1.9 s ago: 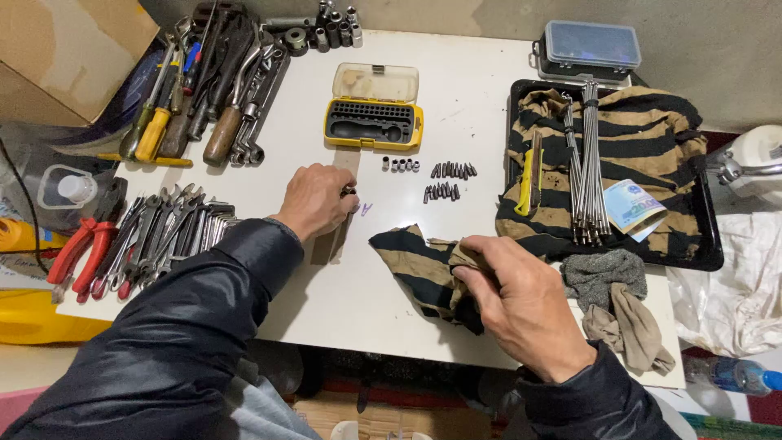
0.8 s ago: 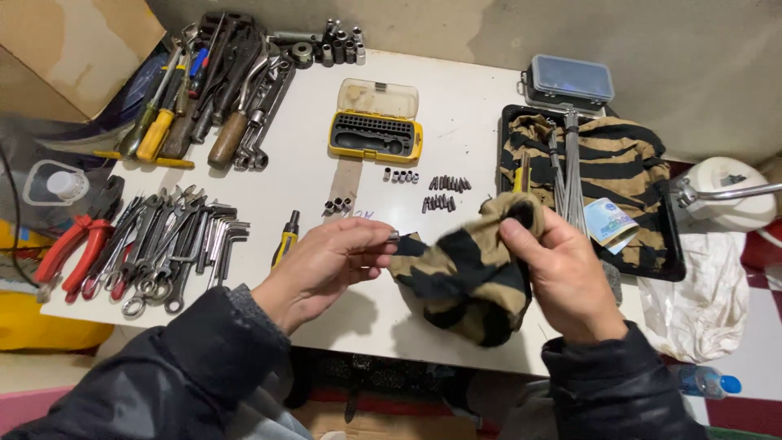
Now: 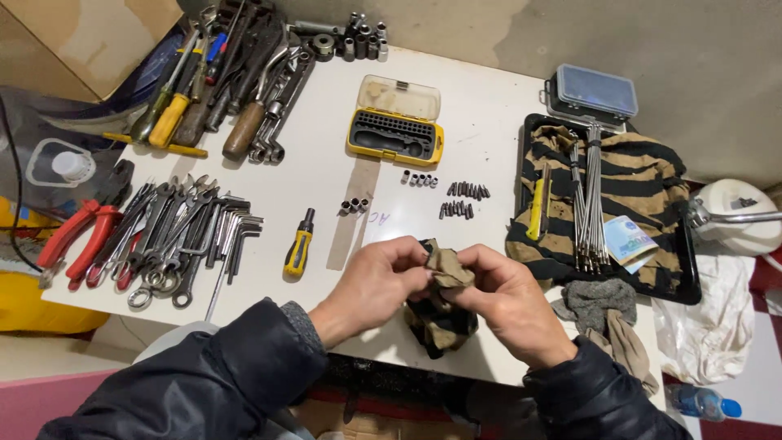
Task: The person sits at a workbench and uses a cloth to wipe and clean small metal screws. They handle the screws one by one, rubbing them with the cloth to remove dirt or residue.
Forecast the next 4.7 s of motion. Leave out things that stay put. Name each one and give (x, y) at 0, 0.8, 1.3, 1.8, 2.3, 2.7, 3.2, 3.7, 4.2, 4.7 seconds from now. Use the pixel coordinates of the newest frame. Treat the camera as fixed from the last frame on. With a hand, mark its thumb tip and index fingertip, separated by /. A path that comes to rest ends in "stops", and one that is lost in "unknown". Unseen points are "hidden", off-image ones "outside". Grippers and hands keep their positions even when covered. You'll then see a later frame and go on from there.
black and tan striped cloth: (442, 299) (443, 298) (445, 298) (454, 287) (456, 294) (453, 295) (459, 292) stops
small metal socket: hidden hidden hidden (431, 253) (442, 264) (446, 268) (452, 273) (448, 263) (448, 272) hidden
left hand: (426, 277)/(426, 277) (430, 280)/(427, 282) (430, 289)/(430, 283) (424, 252)/(430, 254) (439, 263)/(444, 270) (441, 270)/(452, 274) (447, 268)/(458, 274) (442, 262)/(452, 267) stops
right hand: (441, 291)/(442, 274) (454, 281)/(443, 271) (455, 302)/(447, 283) (477, 266)/(475, 236) (471, 265)/(465, 246) (460, 271)/(454, 257) (476, 264)/(478, 252) (476, 268)/(475, 253) (470, 274)/(470, 257) (464, 280)/(464, 267)

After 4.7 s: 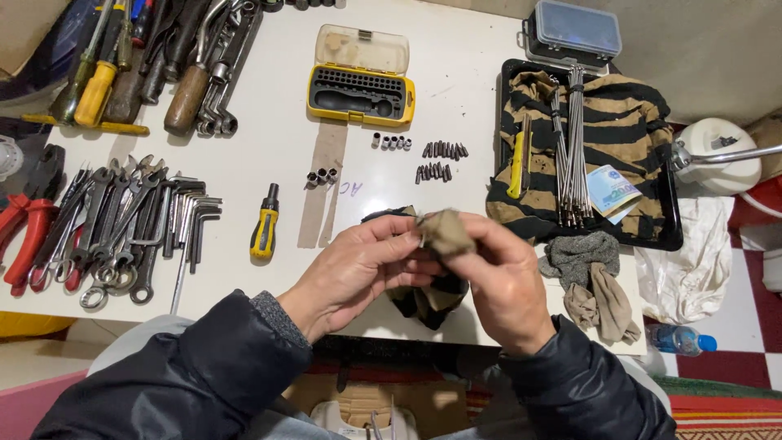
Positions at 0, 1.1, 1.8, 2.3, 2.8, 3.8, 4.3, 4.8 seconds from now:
left hand: (419, 234)/(428, 231) (416, 246)/(427, 244) (418, 238)/(432, 240) (423, 242)/(436, 251) (422, 242)/(431, 248) (421, 241)/(435, 241) (421, 240)/(436, 237) (418, 242)/(421, 231)
right hand: (440, 248)/(440, 235) (431, 261)/(423, 247) (454, 242)/(453, 223) (451, 243)/(445, 221) (449, 244)/(445, 225) (451, 246)/(447, 229) (459, 243)/(456, 221) (438, 254)/(430, 234)

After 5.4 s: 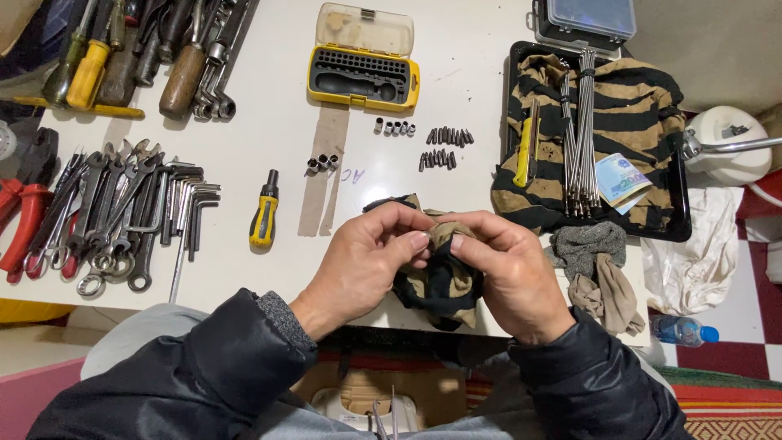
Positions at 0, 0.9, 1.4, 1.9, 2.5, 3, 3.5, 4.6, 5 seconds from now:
left hand: (424, 236)/(430, 225) (429, 246)/(431, 250) (423, 224)/(424, 240) (423, 224)/(424, 240) (414, 224)/(415, 235) (420, 236)/(419, 248) (427, 245)/(416, 256) (426, 245)/(432, 244) (423, 245)/(429, 244)
right hand: (447, 241)/(436, 218) (453, 258)/(437, 248) (454, 243)/(443, 216) (444, 259)/(436, 239) (456, 252)/(448, 236) (439, 264)/(430, 251) (441, 270)/(433, 265) (447, 259)/(441, 242) (451, 262)/(434, 228)

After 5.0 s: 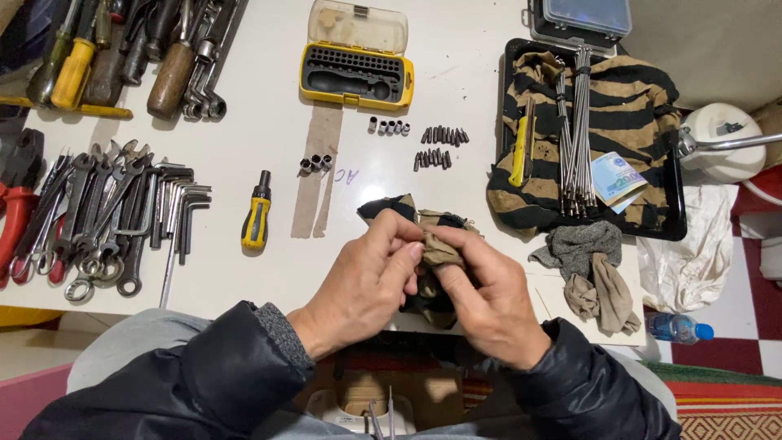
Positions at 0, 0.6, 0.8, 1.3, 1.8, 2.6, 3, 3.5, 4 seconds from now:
left hand: (417, 248)/(423, 246) (420, 237)/(417, 249) (414, 239)/(410, 252) (413, 253)/(418, 255) (425, 260)/(425, 265) (428, 265)/(418, 271) (415, 262)/(404, 261) (410, 252)/(404, 253) (428, 261)/(419, 266)
right hand: (445, 265)/(428, 231) (451, 247)/(442, 217) (428, 262)/(418, 241) (437, 275)/(426, 253) (446, 277)/(452, 263) (455, 276)/(455, 254) (435, 287)/(429, 277) (435, 272)/(424, 256) (456, 257)/(464, 257)

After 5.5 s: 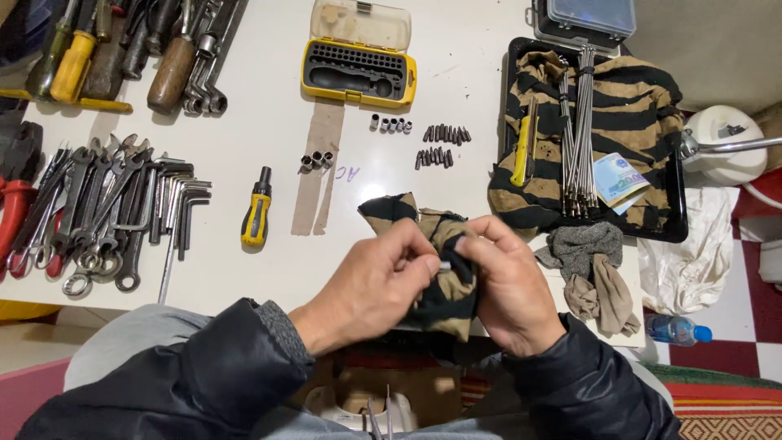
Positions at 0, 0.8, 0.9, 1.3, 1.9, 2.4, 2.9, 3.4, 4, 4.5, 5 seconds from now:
small metal socket: hidden (438, 256) (438, 256) (437, 258) (435, 260) hidden hidden hidden hidden (420, 237) hidden
left hand: (432, 261)/(433, 262) (428, 253)/(428, 244) (430, 256)/(430, 250) (432, 269)/(431, 256) (433, 270)/(426, 266) (430, 271)/(429, 264) (432, 260)/(430, 255) (435, 266)/(437, 259) (427, 255)/(427, 244) (413, 234)/(415, 231) (416, 250)/(418, 233)
right hand: (460, 243)/(457, 235) (455, 244)/(451, 229) (454, 251)/(448, 231) (448, 253)/(444, 242) (455, 252)/(456, 240) (446, 255)/(444, 238) (446, 263)/(444, 242) (458, 254)/(455, 239) (445, 254)/(445, 236) (456, 250)/(455, 232) (431, 263)/(426, 240)

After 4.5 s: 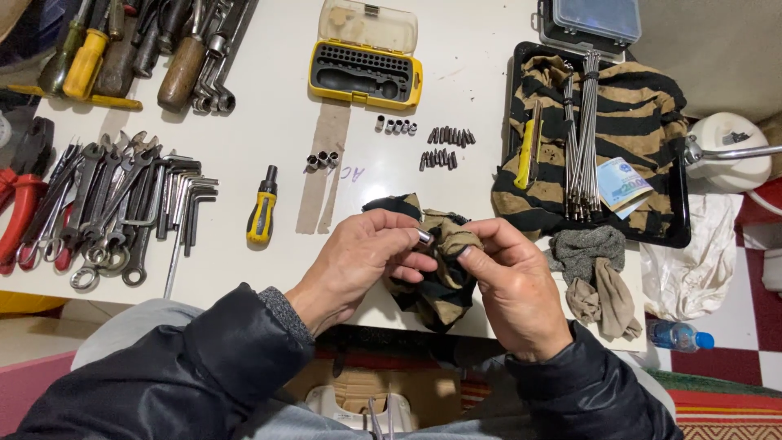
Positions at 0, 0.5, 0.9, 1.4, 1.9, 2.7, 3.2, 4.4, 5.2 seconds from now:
left hand: (417, 234)/(419, 231) (420, 250)/(422, 233) (433, 253)/(433, 250) (419, 243)/(423, 245) (423, 257)/(425, 263) (428, 260)/(433, 254) (427, 257)/(426, 275) (425, 248)/(406, 276) (425, 241)/(409, 275)
right hand: (459, 251)/(458, 233) (435, 263)/(430, 240) (461, 248)/(456, 231) (439, 259)/(430, 237) (444, 272)/(443, 256) (452, 269)/(452, 254) (449, 282)/(445, 270) (445, 282)/(444, 271) (443, 283)/(439, 262)

